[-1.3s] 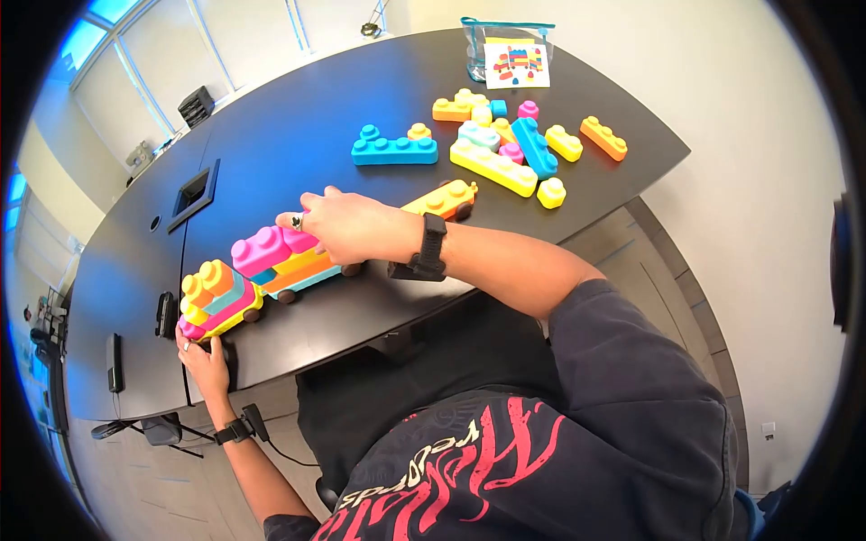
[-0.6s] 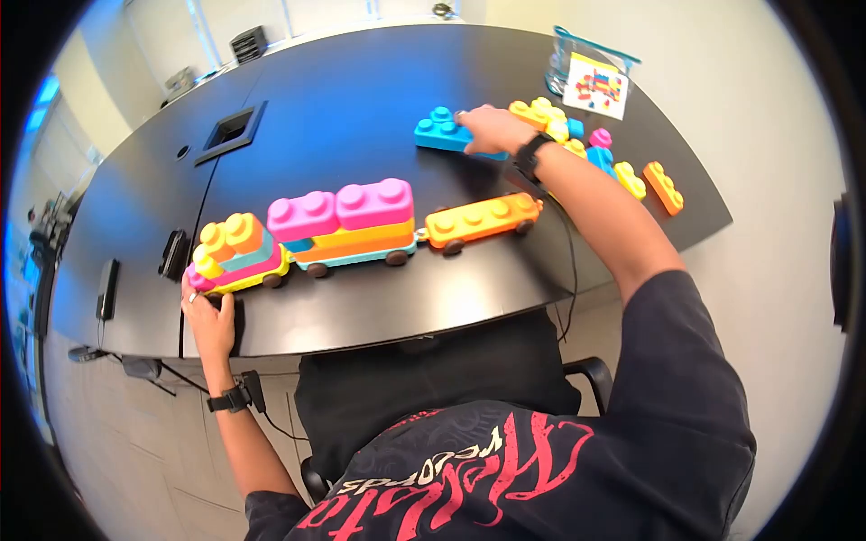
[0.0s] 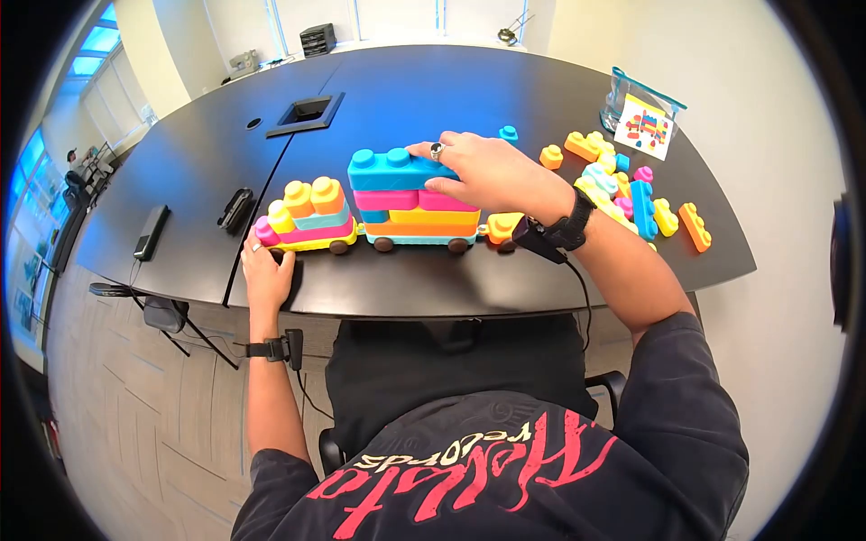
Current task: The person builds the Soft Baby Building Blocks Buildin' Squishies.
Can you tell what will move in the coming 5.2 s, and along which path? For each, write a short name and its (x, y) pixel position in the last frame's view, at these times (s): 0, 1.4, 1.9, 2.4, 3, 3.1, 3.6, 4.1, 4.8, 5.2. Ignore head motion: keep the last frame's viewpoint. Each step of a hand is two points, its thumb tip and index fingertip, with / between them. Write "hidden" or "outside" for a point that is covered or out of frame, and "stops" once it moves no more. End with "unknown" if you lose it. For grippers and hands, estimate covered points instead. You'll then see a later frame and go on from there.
orange single-stud block: (551, 157) (551, 157) (551, 157) (551, 157) (534, 115) (488, 91) (359, 155) stops
right hand: (435, 179)/(415, 145) (406, 197)/(371, 161) (417, 235)/(387, 190) (579, 154)/(573, 145) (537, 99)/(535, 94) (492, 76)/(497, 71) (345, 138)/(353, 127) (358, 171)/(360, 131) (364, 182)/(382, 144) (359, 189)/(374, 114)

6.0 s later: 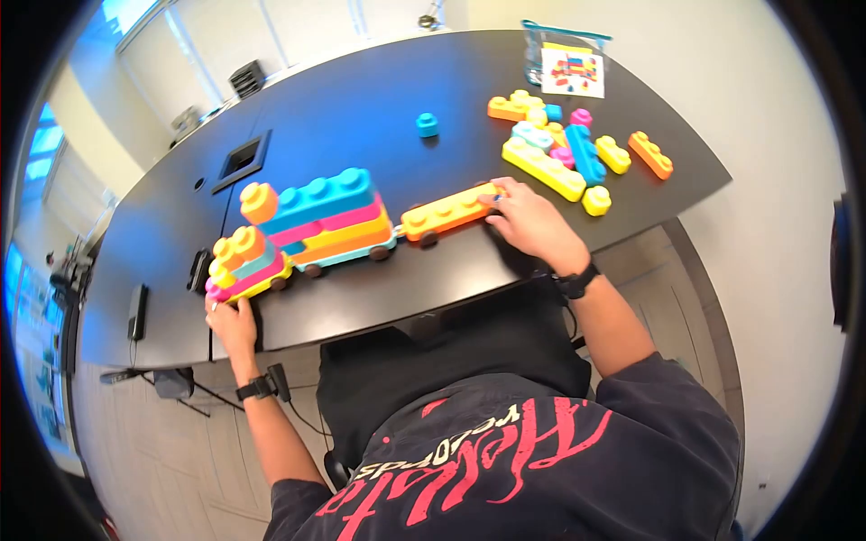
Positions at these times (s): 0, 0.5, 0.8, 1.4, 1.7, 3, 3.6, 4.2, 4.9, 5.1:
orange two-stud block: (506, 110) (506, 110) (506, 110) (506, 110) (506, 110) (506, 110) (486, 112) (459, 161) stops
right hand: (492, 218)/(485, 194) (487, 225)/(492, 199) (485, 226)/(490, 199) (484, 229)/(489, 197) (485, 228)/(490, 198) (509, 115)/(514, 97) (482, 101)/(478, 94) (486, 142)/(476, 120) (599, 165)/(611, 152) (587, 152)/(603, 135)

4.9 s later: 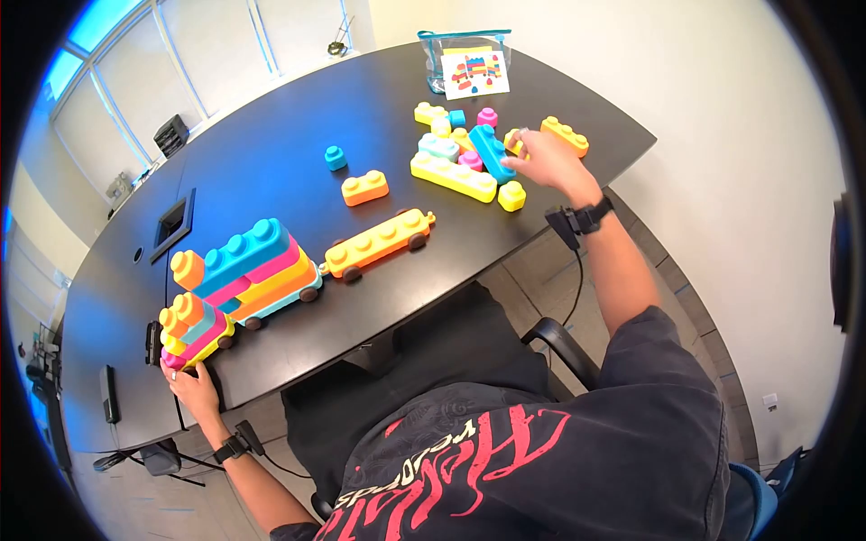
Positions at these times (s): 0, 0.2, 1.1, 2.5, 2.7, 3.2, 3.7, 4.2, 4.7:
blue three-stud block: (491, 151) (491, 152) (349, 243) (350, 245) (359, 239) stops
yellow single-stud block: (511, 196) (511, 196) (511, 196) (511, 196) (511, 196) (514, 196) (486, 173) (414, 211) (414, 215)
right hand: (504, 161)/(515, 145) (492, 150)/(507, 129) (378, 236)/(339, 223) (381, 240)/(346, 226) (388, 187)/(387, 173) (523, 187)/(507, 171) (496, 172)/(495, 157) (415, 203)/(430, 196) (419, 203)/(429, 202)

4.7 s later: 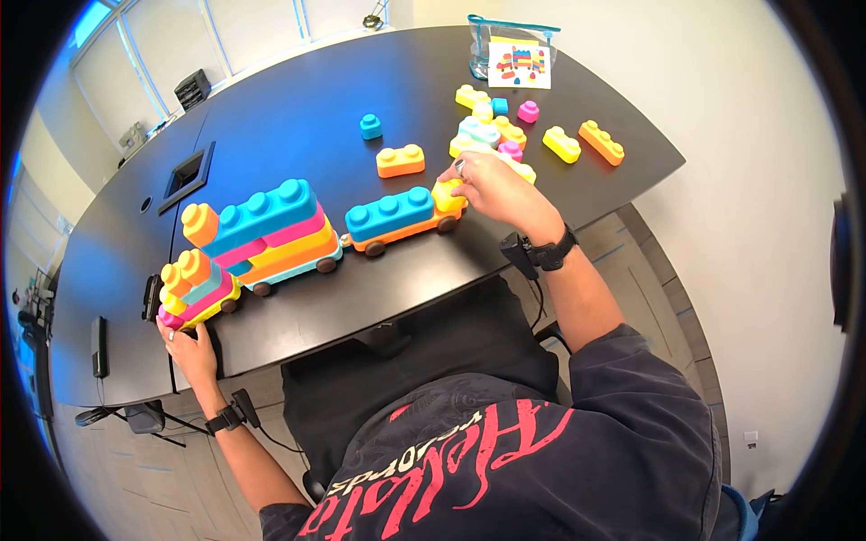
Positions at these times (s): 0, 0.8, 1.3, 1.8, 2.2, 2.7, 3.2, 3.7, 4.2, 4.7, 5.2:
orange two-stud block: (401, 161) (401, 161) (401, 161) (400, 161) (363, 196) (364, 214) (374, 209) stops
orange two-stud block: (510, 131) (510, 131) (510, 131) (510, 131) (510, 131) (510, 131) (510, 131) (482, 108) (431, 180) (428, 190) (425, 192)
right hand: (456, 184)/(466, 185) (454, 192)/(436, 186) (483, 144)/(484, 123) (403, 165)/(380, 140) (369, 205)/(329, 178) (368, 234)/(342, 196) (505, 122)/(505, 110) (497, 111)/(493, 100) (447, 178)/(427, 157) (440, 191)/(408, 171) (445, 197)/(407, 176)

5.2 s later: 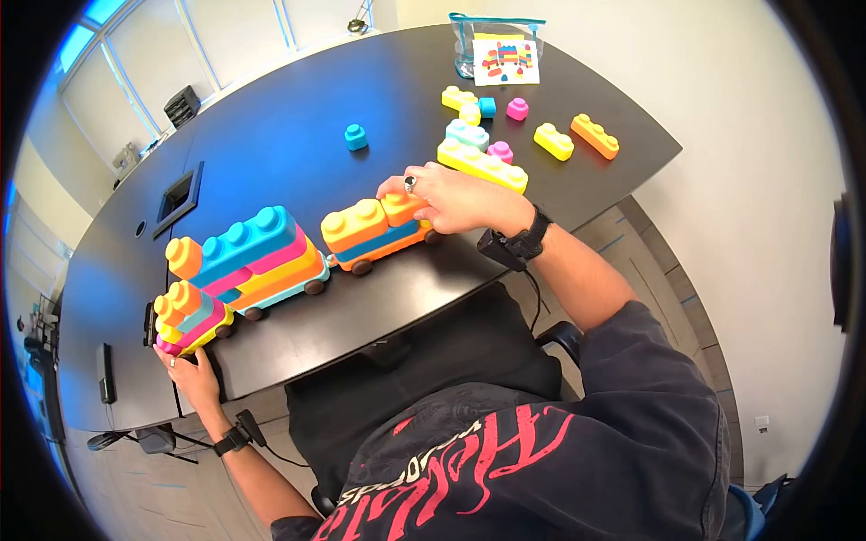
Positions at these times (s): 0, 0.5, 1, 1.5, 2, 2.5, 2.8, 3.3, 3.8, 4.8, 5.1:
yellow two-stud block: (457, 99) (457, 99) (453, 97) (348, 173) (343, 215) (350, 212) stops
yellow single-stud block: (470, 114) (470, 114) (470, 114) (470, 114) (470, 114) (468, 111) (467, 109) (388, 161) (395, 188) stops
right hand: (429, 210)/(387, 191) (428, 221)/(382, 194) (456, 104)/(455, 84) (364, 179)/(318, 152) (366, 218)/(318, 191) (405, 109)/(391, 81) (458, 113)/(464, 104) (394, 166)/(372, 153) (396, 192)/(395, 176) (518, 176)/(532, 166) (505, 214)/(534, 182)

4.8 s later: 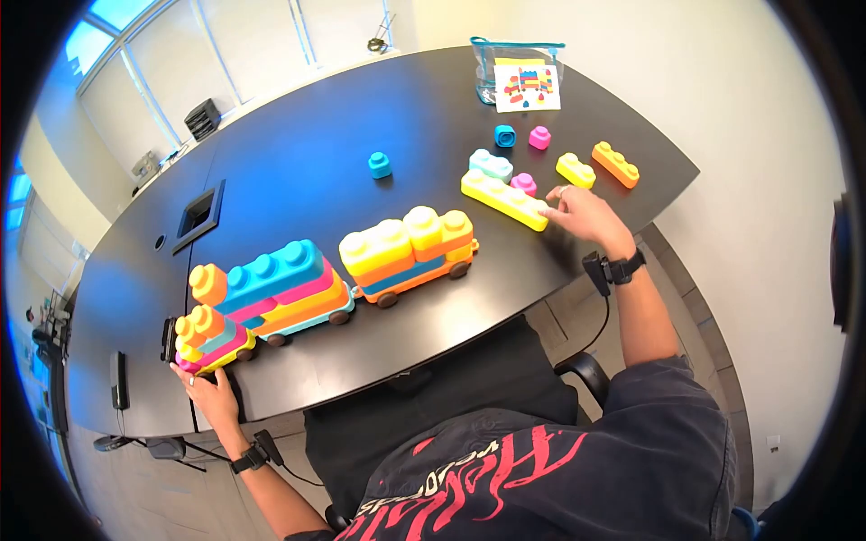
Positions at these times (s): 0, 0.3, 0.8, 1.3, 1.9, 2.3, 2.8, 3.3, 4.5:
blue single-stud block: (505, 137) (505, 137) (505, 137) (504, 135) (458, 189) (456, 206) (456, 217) (456, 216) (453, 231)
long yellow four-stud block: (505, 200) (505, 200) (505, 200) (505, 200) (505, 200) (505, 200) (505, 200) (505, 200) (390, 223)
right hand: (541, 210)/(554, 199) (527, 247)/(556, 214) (531, 245)/(559, 210) (501, 130)/(500, 113) (469, 203)/(448, 168) (471, 217)/(448, 186) (471, 227)/(449, 195) (472, 227)/(451, 198) (439, 208)/(398, 186)

